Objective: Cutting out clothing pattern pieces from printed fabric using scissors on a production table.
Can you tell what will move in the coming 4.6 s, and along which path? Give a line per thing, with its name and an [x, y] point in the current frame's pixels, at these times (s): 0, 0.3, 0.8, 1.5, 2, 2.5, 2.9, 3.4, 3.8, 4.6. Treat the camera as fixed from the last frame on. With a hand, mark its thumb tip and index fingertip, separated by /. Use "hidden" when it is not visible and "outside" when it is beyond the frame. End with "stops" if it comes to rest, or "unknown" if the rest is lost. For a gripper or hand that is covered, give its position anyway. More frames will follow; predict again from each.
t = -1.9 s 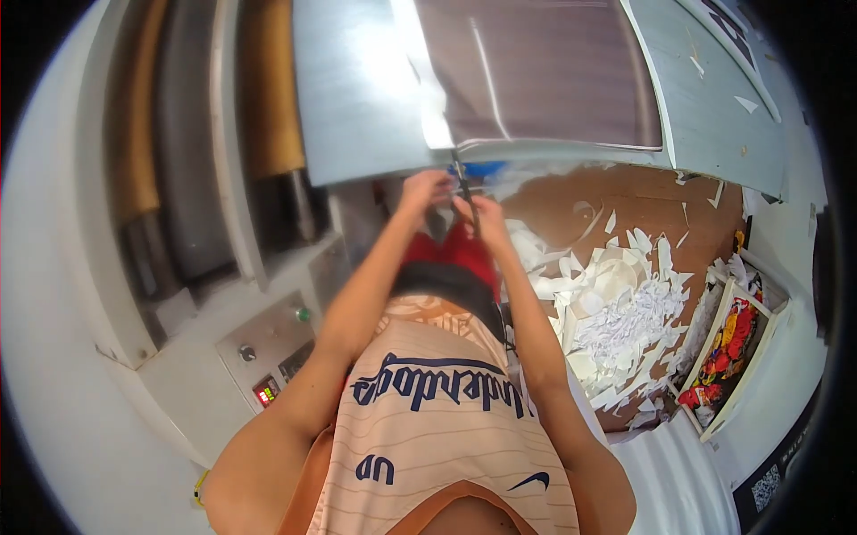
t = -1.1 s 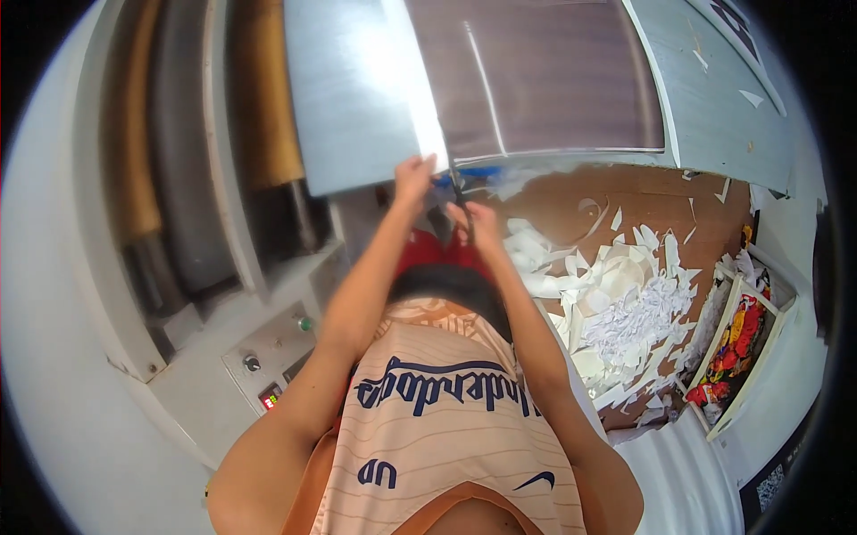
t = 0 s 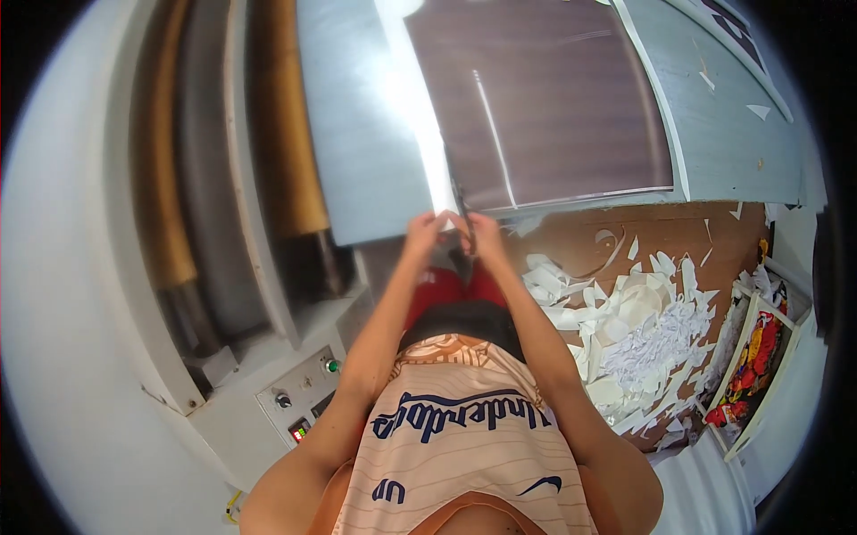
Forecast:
black scissors: [463, 211] [457, 181] [444, 133] [420, 71] [392, 20] [450, 169] [629, 170] [729, 122] [708, 45] outside
brown printed shirt panel: [538, 96] [538, 96] [538, 96] [538, 96] [538, 96] [538, 96] [538, 96] outside outside outside
long white paper strip: [428, 134] [428, 137] [422, 140] [422, 138] [407, 130] [397, 121] [424, 77] stops
left hand: [445, 212]/[448, 219] [446, 216]/[449, 221] [444, 222]/[447, 227] [445, 223]/[450, 230] [433, 223]/[438, 229] [399, 232]/[389, 223] [482, 23]/[465, 0] outside [603, 19]/[589, 15] [640, 3]/[634, 4]
right hand: [453, 217]/[459, 230] [448, 190]/[459, 206] [429, 142]/[444, 160] [404, 78]/[420, 96] [380, 29]/[401, 43] [450, 192]/[465, 204] [616, 212]/[626, 226] [726, 149]/[734, 156] [719, 63]/[727, 72] outside

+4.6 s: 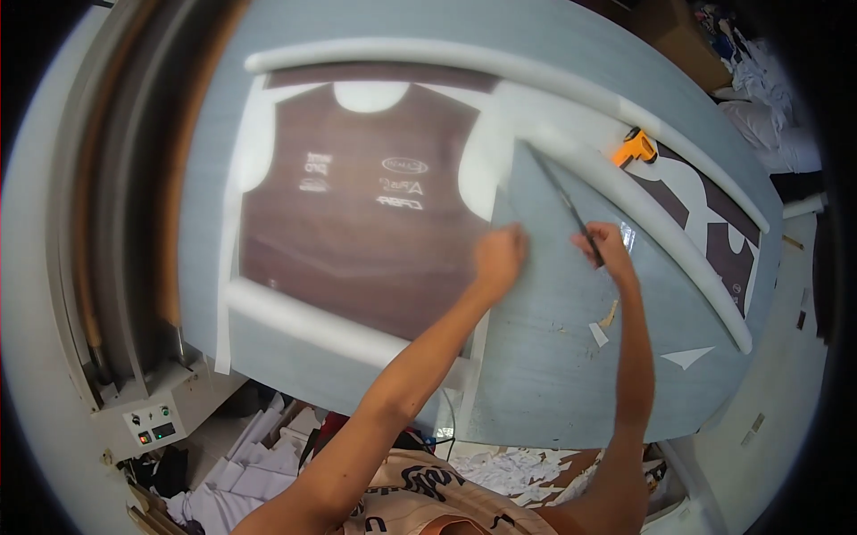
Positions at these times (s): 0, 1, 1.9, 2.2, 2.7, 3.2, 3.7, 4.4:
black scissors: [570, 207] [615, 277] [627, 170] [594, 177] [560, 174] [541, 162] [521, 139] [492, 113]
brown printed shirt panel: [362, 221] [368, 182] [358, 180] stops
long curled printed pattern sheet: [669, 187] [669, 187] [677, 186] [664, 203] [653, 200] [642, 193] stops
left hand: [522, 233]/[510, 232] [504, 273]/[466, 259] [543, 149]/[532, 151] [506, 195]/[507, 206] [511, 215]/[487, 174] [511, 214]/[485, 167] stops
right hand: [571, 235]/[584, 246] [601, 321]/[610, 319] [639, 205]/[645, 207] [607, 188]/[621, 197] [568, 192]/[583, 206] [552, 181]/[565, 194] [533, 154]/[548, 166] [507, 129]/[528, 136]

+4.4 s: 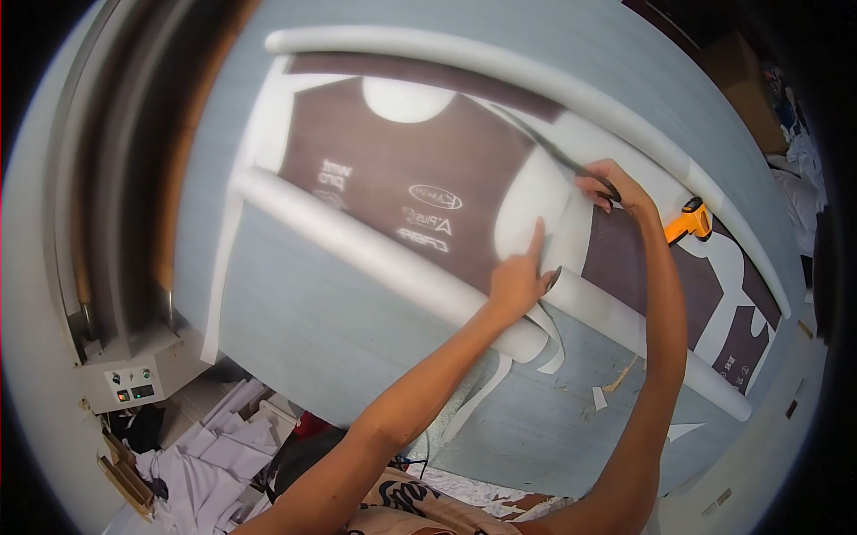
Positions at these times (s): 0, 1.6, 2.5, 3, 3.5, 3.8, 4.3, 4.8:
black scissors: [562, 156] [535, 127] [523, 115] [515, 108] [491, 97] [465, 91] [429, 83] [392, 77]
right hand: [576, 181]/[596, 194] [545, 143]/[567, 156] [534, 129]/[557, 139] [524, 121]/[552, 125] [490, 109]/[520, 113] [459, 103]/[489, 107] [428, 95]/[459, 98] [388, 84]/[424, 86]

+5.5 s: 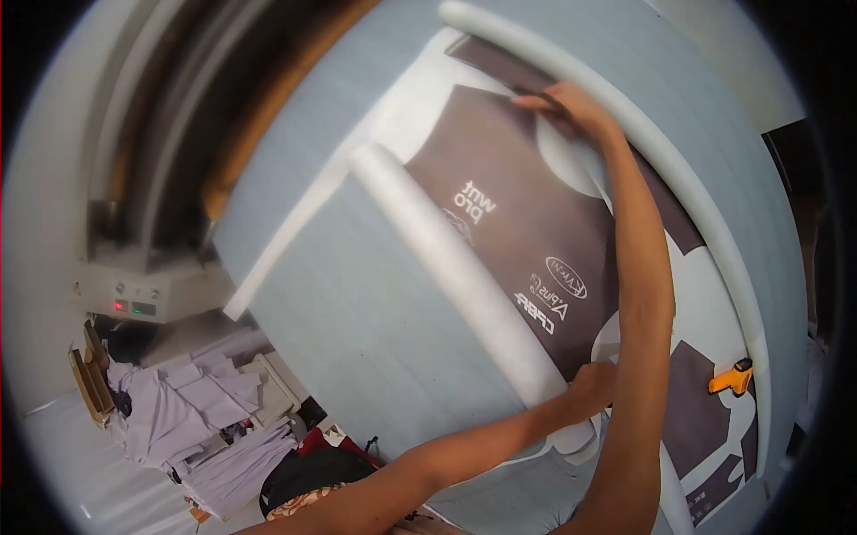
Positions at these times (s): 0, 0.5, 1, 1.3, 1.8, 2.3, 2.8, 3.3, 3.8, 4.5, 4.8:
black scissors: [524, 91] outside [572, 516] outside [330, 371] [310, 388] [370, 340] [419, 444] [418, 492] [321, 381] [318, 372]
brown printed shirt panel: [516, 247] [516, 247] [532, 257] [485, 287] [443, 342] [433, 355] [425, 336] [448, 349] [447, 373] [407, 358] [402, 341]
long white paper strip: [292, 225] [292, 225] [292, 225] [297, 255] [278, 305] [283, 291] [268, 302] [283, 315] [301, 330] [291, 344] [291, 344]
left hand: [616, 388]/[625, 371] [616, 378]/[619, 362] [505, 259]/[493, 225] [398, 341]/[390, 313] [329, 271]/[345, 263] [368, 215]/[387, 178] [368, 227]/[374, 184] [338, 301]/[345, 281] [326, 284]/[321, 242] [328, 315]/[328, 256] [328, 316]/[327, 258]
right hand: [520, 108]/[557, 122] [444, 50]/[486, 60] [527, 532]/outside outside [300, 381]/[314, 384] [284, 397]/[307, 409] [329, 336]/[358, 355] [389, 433]/[414, 452] [402, 482]/[403, 492] [293, 394]/[298, 399] [289, 379]/[295, 385]

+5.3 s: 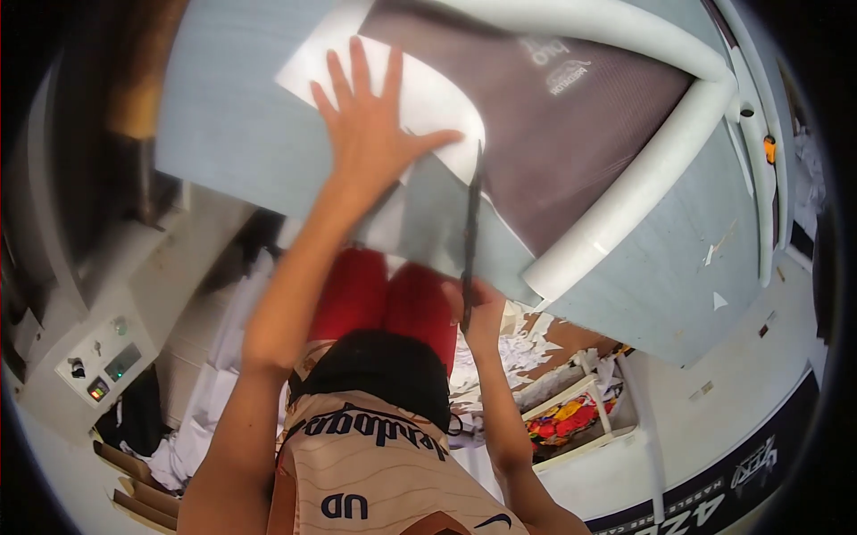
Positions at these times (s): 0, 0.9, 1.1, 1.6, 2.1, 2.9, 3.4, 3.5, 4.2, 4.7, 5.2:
black scissors: [471, 234] [485, 254] [494, 263] [495, 218] [506, 198] [486, 154] [473, 122] [467, 115] [420, 72] [346, 56] [550, 111]
brown printed shirt panel: [576, 134] [576, 134] [576, 134] [576, 134] [576, 134] [576, 134] [576, 134] [576, 134] [576, 134] [576, 134] [562, 97]
long white paper strip: [386, 221] [386, 221] [386, 221] [386, 221] [386, 221] [386, 221] [386, 221] [386, 221] [386, 221] [379, 227] [359, 270]
left hand: [455, 139]/[398, 48] [453, 143]/[399, 43] [445, 141]/[379, 45] [445, 142]/[381, 45] [439, 131]/[377, 46] [416, 109]/[360, 40] [417, 148]/[358, 43] [418, 148]/[355, 44] [409, 154]/[343, 56] [403, 182]/[346, 91] [417, 59]/[444, 27]
right hand: [443, 286]/[454, 296] [482, 315]/[492, 320] [491, 329]/[499, 332] [490, 282]/[500, 289] [506, 262]/[519, 266] [492, 225]/[516, 226] [490, 189]/[519, 193] [491, 181]/[515, 184] [452, 136]/[489, 134] [381, 126]/[438, 118] [526, 177]/[547, 190]

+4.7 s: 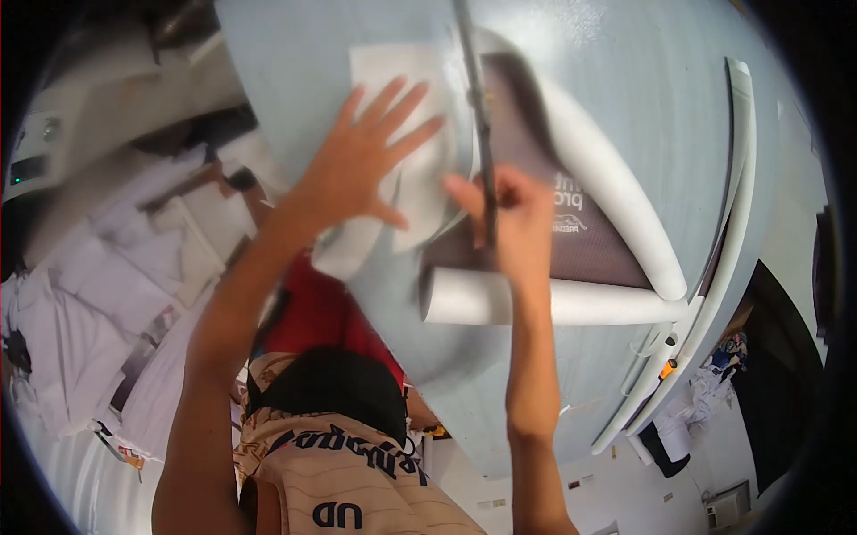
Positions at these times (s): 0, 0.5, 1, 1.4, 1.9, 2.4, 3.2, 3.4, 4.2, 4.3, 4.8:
black scissors: [479, 107] [551, 270] [567, 351] [530, 436] [369, 376] [337, 298] [346, 278] [351, 272] [392, 233] [396, 225] [396, 384]
brown printed shirt panel: [569, 221] [583, 293] [594, 313] [563, 334] [534, 341] [500, 317] [496, 309] [494, 305] [504, 290] [504, 290] [530, 310]
long white paper strip: [351, 245] [311, 273] hidden hidden hidden hidden hidden hidden hidden hidden hidden
left hand: [400, 225]/[436, 119] [515, 162]/[557, 164] [531, 135]/[562, 131] [461, 182]/[499, 173] [381, 226]/[414, 200] [361, 230]/[380, 209] [365, 237]/[385, 218] [362, 238]/[384, 220] [358, 237]/[381, 219] [355, 236]/[379, 218] [489, 303]/[504, 304]
right hand: [445, 188]/[488, 222] [496, 300]/[499, 315] [542, 345]/[523, 351] [507, 421]/[499, 419] [345, 395]/[340, 403] [299, 322]/[299, 330] [304, 300]/[308, 317] [311, 293]/[316, 310] [340, 260]/[343, 274] [344, 254]/[345, 268] [352, 374]/[349, 379]

